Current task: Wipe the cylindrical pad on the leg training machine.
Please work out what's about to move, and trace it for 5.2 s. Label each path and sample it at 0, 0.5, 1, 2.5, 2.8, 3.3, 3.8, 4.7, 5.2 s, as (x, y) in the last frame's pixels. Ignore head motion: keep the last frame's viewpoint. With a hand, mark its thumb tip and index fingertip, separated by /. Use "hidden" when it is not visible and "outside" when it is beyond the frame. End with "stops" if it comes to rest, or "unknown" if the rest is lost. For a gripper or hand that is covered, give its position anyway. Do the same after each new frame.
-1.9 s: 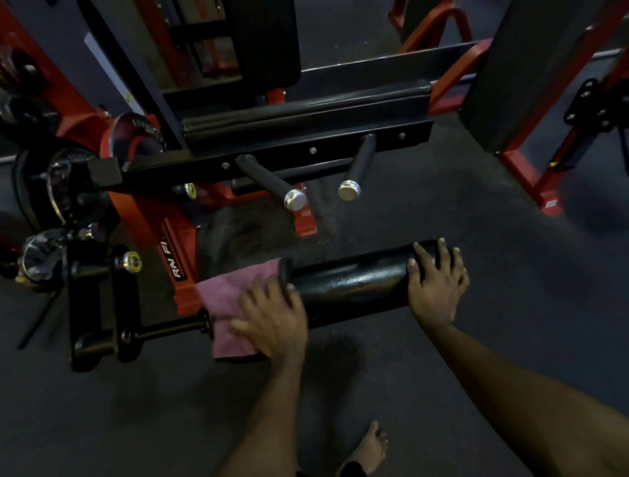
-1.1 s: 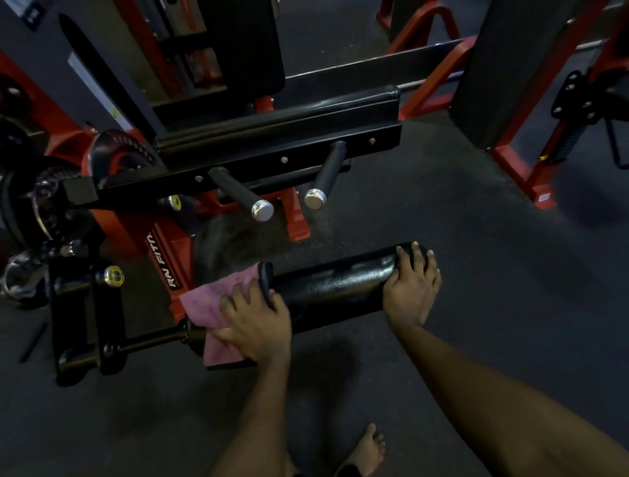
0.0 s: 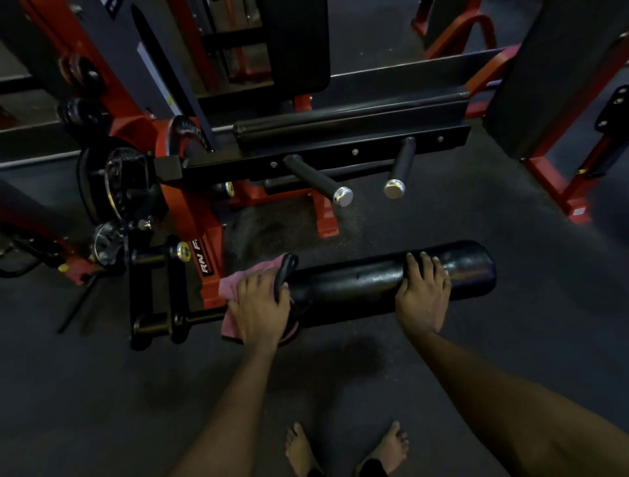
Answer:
pink cleaning cloth: (255, 298) (300, 290) (286, 294) (374, 277) (425, 269) (360, 282) (437, 273) (482, 263) (470, 267)
black cylindrical roller pad: (362, 288) (370, 286) (366, 285) (361, 288) (361, 288) (361, 288) (368, 288) (381, 287) (374, 285)
left hand: (283, 288)/(273, 274) (347, 286)/(332, 267) (330, 292)/(312, 274) (266, 290)/(268, 274) (266, 290)/(267, 275) (289, 290)/(287, 271) (318, 287)/(312, 271) (324, 299)/(315, 278) (331, 314)/(319, 293)
right hand: (408, 279)/(412, 259) (413, 295)/(417, 272) (420, 295)/(419, 272) (348, 267)/(357, 258) (397, 261)/(406, 251) (335, 279)/(339, 266) (415, 263)/(419, 252) (461, 245)/(464, 238) (449, 253)/(452, 241)

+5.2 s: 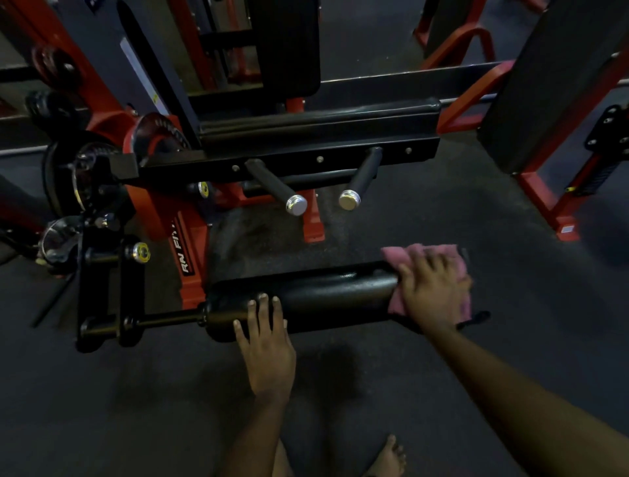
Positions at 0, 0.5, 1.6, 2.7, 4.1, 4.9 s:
pink cleaning cloth: (429, 283) (349, 283) (309, 303) (252, 295) (299, 309) (226, 315)
black cylindrical roller pad: (329, 297) (324, 296) (306, 299) stops
left hand: (283, 325)/(273, 303) (214, 297)/(210, 282) (212, 297)/(215, 277) (212, 302)/(218, 285) (206, 301)/(212, 282) (204, 270)/(197, 276)
right hand: (408, 268)/(414, 256) (314, 269)/(320, 267) (288, 296)/(301, 273) (218, 274)/(234, 279) (279, 296)/(294, 279) (237, 286)/(249, 275)

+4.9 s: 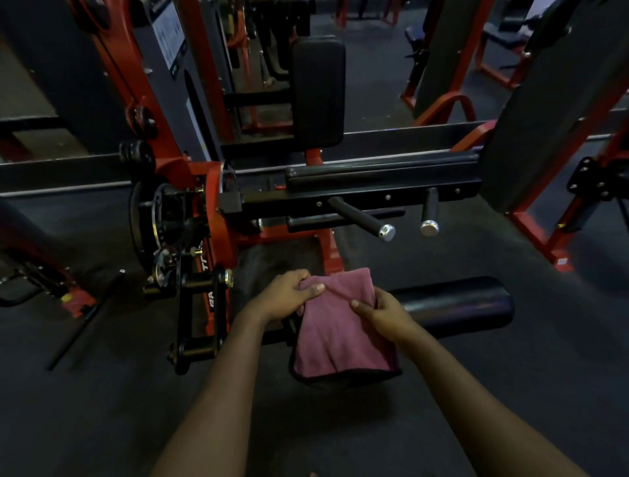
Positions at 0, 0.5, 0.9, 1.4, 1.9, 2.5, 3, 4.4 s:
pink cleaning cloth: (340, 327) (347, 323) (348, 320) (393, 318) (352, 318) (350, 323) (370, 320) (418, 311)
left hand: (322, 286)/(311, 293) (299, 336)/(295, 310) (305, 334)/(296, 310) (303, 334)/(293, 305) (301, 332)/(289, 309) (300, 344)/(288, 310) (302, 343)/(293, 307) (334, 301)/(321, 303)
right hand: (349, 300)/(351, 292) (305, 320)/(322, 287) (301, 302)/(316, 296) (358, 307)/(369, 294) (303, 306)/(321, 294) (301, 320)/(319, 297) (328, 317)/(340, 296) (380, 302)/(388, 286)

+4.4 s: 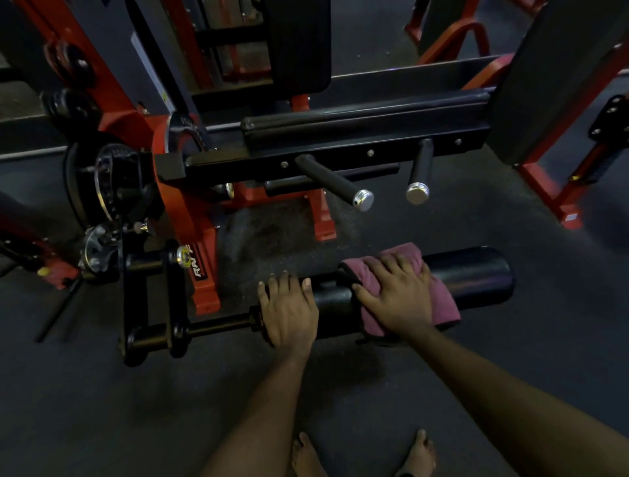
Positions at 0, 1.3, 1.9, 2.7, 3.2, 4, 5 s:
pink cleaning cloth: (401, 292) (487, 278) (489, 275) (492, 274) (464, 276) (456, 279) (397, 293)
black cylindrical roller pad: (383, 295) (391, 292) (394, 294) stops
left hand: (303, 282)/(291, 283) (353, 275)/(340, 278) (354, 274)/(340, 276) (358, 288)/(338, 275) (360, 293)/(339, 277) (358, 313)/(342, 285) (299, 298)/(284, 282)
right hand: (356, 283)/(368, 262) (455, 266)/(457, 249) (453, 254)/(458, 250) (455, 252)/(461, 249) (428, 264)/(430, 256) (419, 271)/(420, 254) (376, 263)/(371, 256)

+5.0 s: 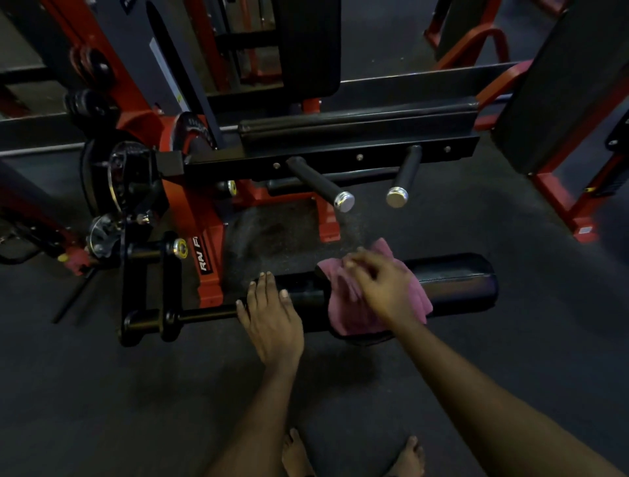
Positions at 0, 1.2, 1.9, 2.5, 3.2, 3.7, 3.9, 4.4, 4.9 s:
pink cleaning cloth: (374, 292) (346, 289) (311, 292) (281, 291) (271, 293) (300, 299) (272, 297) (298, 298) (301, 294)
left hand: (280, 292)/(269, 276) (386, 286)/(384, 264) (352, 293)/(342, 269) (316, 280)/(302, 268) (300, 287)/(293, 271) (341, 300)/(327, 275) (302, 287)/(288, 272) (337, 297)/(325, 274) (337, 282)/(322, 270)
right hand: (354, 262)/(352, 256) (437, 269)/(439, 259) (437, 269)/(439, 260) (436, 270)/(439, 260) (436, 270)/(439, 260) (441, 281)/(448, 266) (442, 287)/(450, 270) (442, 295)/(451, 276) (441, 294)/(449, 277)

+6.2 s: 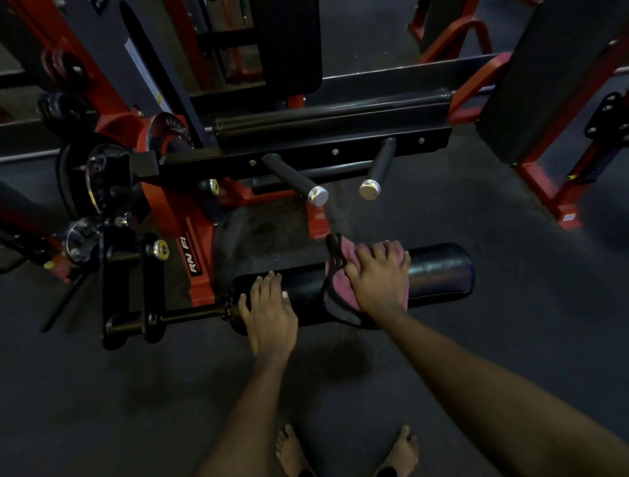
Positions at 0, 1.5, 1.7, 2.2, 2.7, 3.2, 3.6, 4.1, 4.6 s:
pink cleaning cloth: (366, 280) (438, 272) (419, 274) (415, 277) (410, 277) (383, 279) (344, 287) (279, 299) (260, 301)
left hand: (281, 296)/(276, 277) (283, 298)/(277, 278) (285, 302)/(277, 281) (292, 328)/(279, 300) (265, 306)/(263, 296) (239, 289)/(236, 276) (240, 294)/(236, 280) (226, 294)/(228, 284) (271, 293)/(258, 276)
right hand: (354, 266)/(363, 256) (427, 264)/(430, 248) (403, 267)/(405, 248) (396, 261)/(399, 247) (392, 261)/(404, 248) (360, 264)/(366, 252) (314, 278)/(324, 262) (305, 259)/(310, 251) (378, 286)/(389, 275)

